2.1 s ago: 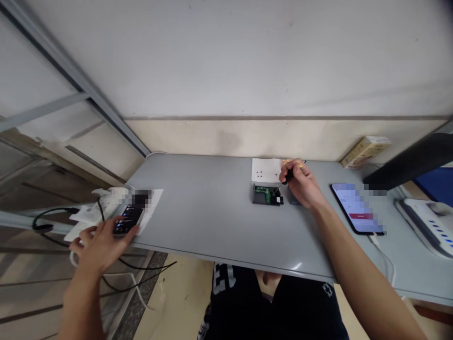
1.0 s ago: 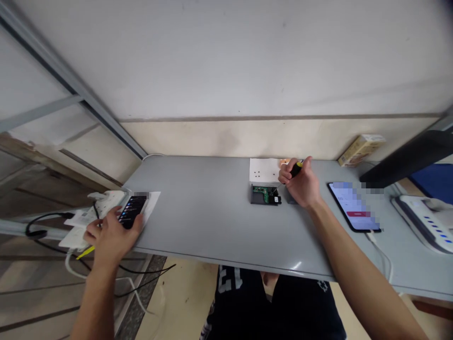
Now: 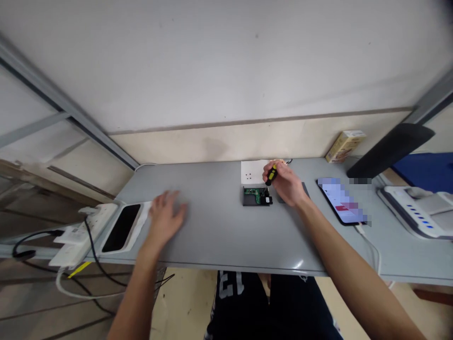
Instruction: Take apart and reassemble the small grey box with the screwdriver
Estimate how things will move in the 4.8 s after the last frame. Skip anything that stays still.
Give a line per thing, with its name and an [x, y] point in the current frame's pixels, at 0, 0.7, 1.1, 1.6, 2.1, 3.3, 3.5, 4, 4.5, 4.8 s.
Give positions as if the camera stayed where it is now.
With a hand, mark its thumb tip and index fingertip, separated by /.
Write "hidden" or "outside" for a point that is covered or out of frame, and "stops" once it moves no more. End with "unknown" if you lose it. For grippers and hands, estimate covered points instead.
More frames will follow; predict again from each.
black and yellow screwdriver: [270, 177] [275, 171] [275, 173] [285, 159] [281, 164] [272, 169] [273, 171] [271, 173] [262, 175] [256, 170]
left hand: [185, 205]/[179, 193] [260, 205]/[263, 196] [261, 204]/[264, 196] [265, 205]/[267, 196] [247, 182]/[247, 181] [246, 185]/[248, 180] [243, 186]/[248, 186] [245, 189]/[251, 191] stops
right hand: [279, 164]/[273, 171] [277, 162]/[277, 167] [275, 161]/[277, 166] [289, 154]/[286, 158] [286, 155]/[282, 160] [279, 159]/[274, 165] [278, 160]/[274, 167] [273, 164]/[271, 169] [260, 166]/[263, 172] [251, 159]/[259, 168]

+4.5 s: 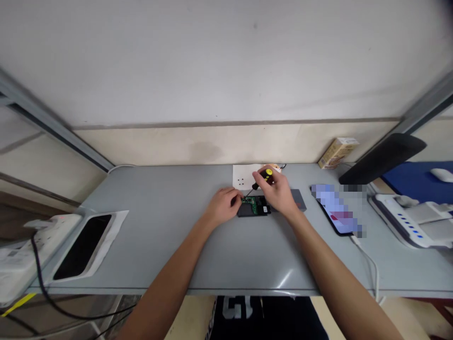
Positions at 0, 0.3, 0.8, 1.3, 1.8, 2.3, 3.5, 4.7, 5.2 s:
right hand: [256, 173]/[258, 180] [246, 165]/[254, 175] [255, 162]/[255, 168] [262, 158]/[252, 164] [264, 158]/[255, 162] [263, 158]/[259, 166] [258, 162]/[263, 170] [265, 157]/[261, 165] [264, 160]/[264, 168]

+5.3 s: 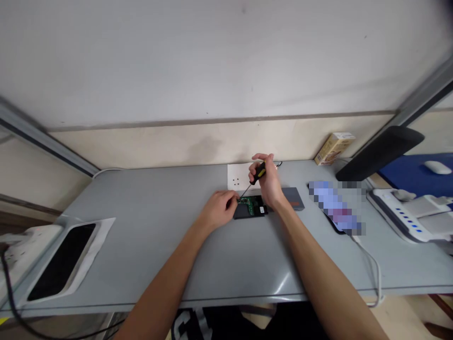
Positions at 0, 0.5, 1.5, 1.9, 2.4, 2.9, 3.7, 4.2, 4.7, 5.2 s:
black and yellow screwdriver: [256, 178] [252, 183] [255, 181] [267, 174] [287, 197] [267, 204] [273, 176] [263, 179] [263, 180] [269, 180]
grey vented box cover: [292, 198] [292, 198] [292, 198] [292, 198] [281, 199] [260, 206] [258, 204] [254, 200] [252, 195] [252, 194]
left hand: [234, 199]/[241, 201] [233, 200]/[241, 201] [234, 201]/[240, 201] [236, 202]/[241, 200] [239, 221]/[241, 195] [242, 222]/[242, 190] [248, 215]/[246, 206] [238, 196]/[242, 200] [230, 191]/[237, 195] [231, 206]/[234, 198]
right hand: [267, 155]/[256, 161] [261, 159]/[254, 170] [257, 160]/[259, 168] [272, 161]/[264, 154] [283, 212]/[274, 192] [266, 219]/[256, 200] [286, 164]/[276, 174] [270, 170]/[265, 178] [270, 171]/[264, 178] [280, 167]/[272, 176]

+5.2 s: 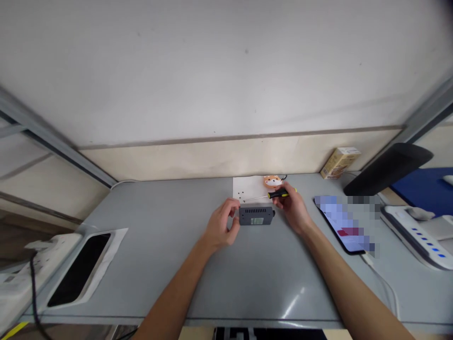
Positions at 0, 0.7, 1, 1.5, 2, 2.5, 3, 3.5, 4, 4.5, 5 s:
black and yellow screwdriver: [274, 195] [271, 199] [272, 200] [272, 200] [273, 200] [277, 197] [269, 193] [265, 193] [283, 190] [296, 198] [296, 199]
grey vented box cover: [256, 210] [257, 211] [258, 211] [258, 211] [257, 211] [258, 211] [257, 211] [257, 210] [260, 211] [265, 213] [266, 212]
left hand: [236, 220]/[239, 213] [237, 220]/[242, 215] [238, 220]/[243, 215] [239, 220]/[243, 216] [238, 219]/[244, 216] [238, 221]/[244, 223] [236, 218]/[242, 222] [239, 218]/[246, 215] [250, 219]/[254, 215] [259, 218]/[264, 217] [264, 221]/[272, 216]
right hand: [284, 182]/[276, 191] [280, 185]/[273, 195] [279, 185]/[273, 195] [279, 187]/[273, 196] [280, 187]/[275, 196] [284, 183]/[279, 192] [276, 186]/[271, 190] [269, 190]/[266, 192] [297, 178]/[287, 187] [304, 181]/[303, 189] [303, 182]/[303, 190]

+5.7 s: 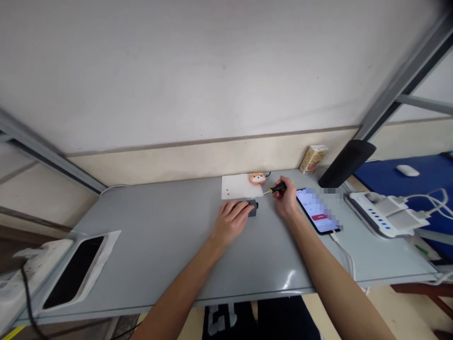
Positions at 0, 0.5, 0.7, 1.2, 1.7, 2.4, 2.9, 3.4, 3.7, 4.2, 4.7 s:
black and yellow screwdriver: [274, 189] [268, 190] [264, 188] [247, 192] [257, 187] [264, 185] [267, 192] stops
grey vented box cover: [251, 203] [251, 204] [247, 204] [242, 204] [242, 215] [248, 219] [247, 212] stops
left hand: [244, 213]/[255, 207] [240, 214]/[255, 208] [232, 210]/[243, 205] [214, 199]/[221, 198] [229, 203]/[230, 203] [241, 228]/[241, 208] [230, 204]/[237, 207] [229, 209]/[236, 208] stops
right hand: [282, 175]/[280, 185] [277, 178]/[273, 186] [272, 179]/[267, 186] [252, 191]/[249, 191] [266, 180]/[259, 185] [275, 176]/[268, 183] [274, 180]/[272, 187] [268, 183]/[266, 191] [270, 182]/[267, 190] [266, 180]/[263, 188] [269, 180]/[269, 188]

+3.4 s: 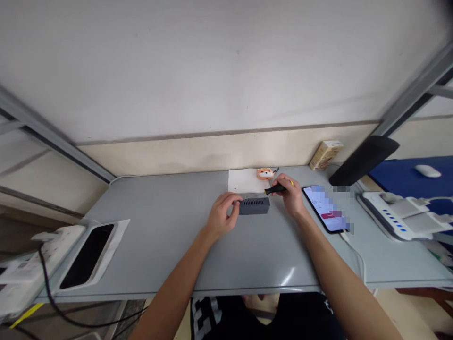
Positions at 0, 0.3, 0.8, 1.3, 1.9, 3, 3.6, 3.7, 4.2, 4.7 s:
black and yellow screwdriver: [271, 190] [272, 190] [270, 188] [273, 189] [269, 187] [279, 181] [287, 187] stops
left hand: [237, 204]/[244, 203] [236, 204]/[243, 204] [234, 203]/[243, 203] [234, 203]/[243, 204] [227, 202]/[236, 204] [260, 212]/[268, 207] [254, 208]/[257, 205] [254, 208]/[257, 205] [255, 207]/[262, 201] [246, 205]/[255, 202]
right hand: [279, 179]/[276, 187] [280, 178]/[277, 186] [276, 175]/[272, 184] [279, 175]/[278, 184] [278, 175]/[273, 183] [290, 171]/[284, 178] [296, 174]/[297, 180] [295, 174]/[295, 180] stops

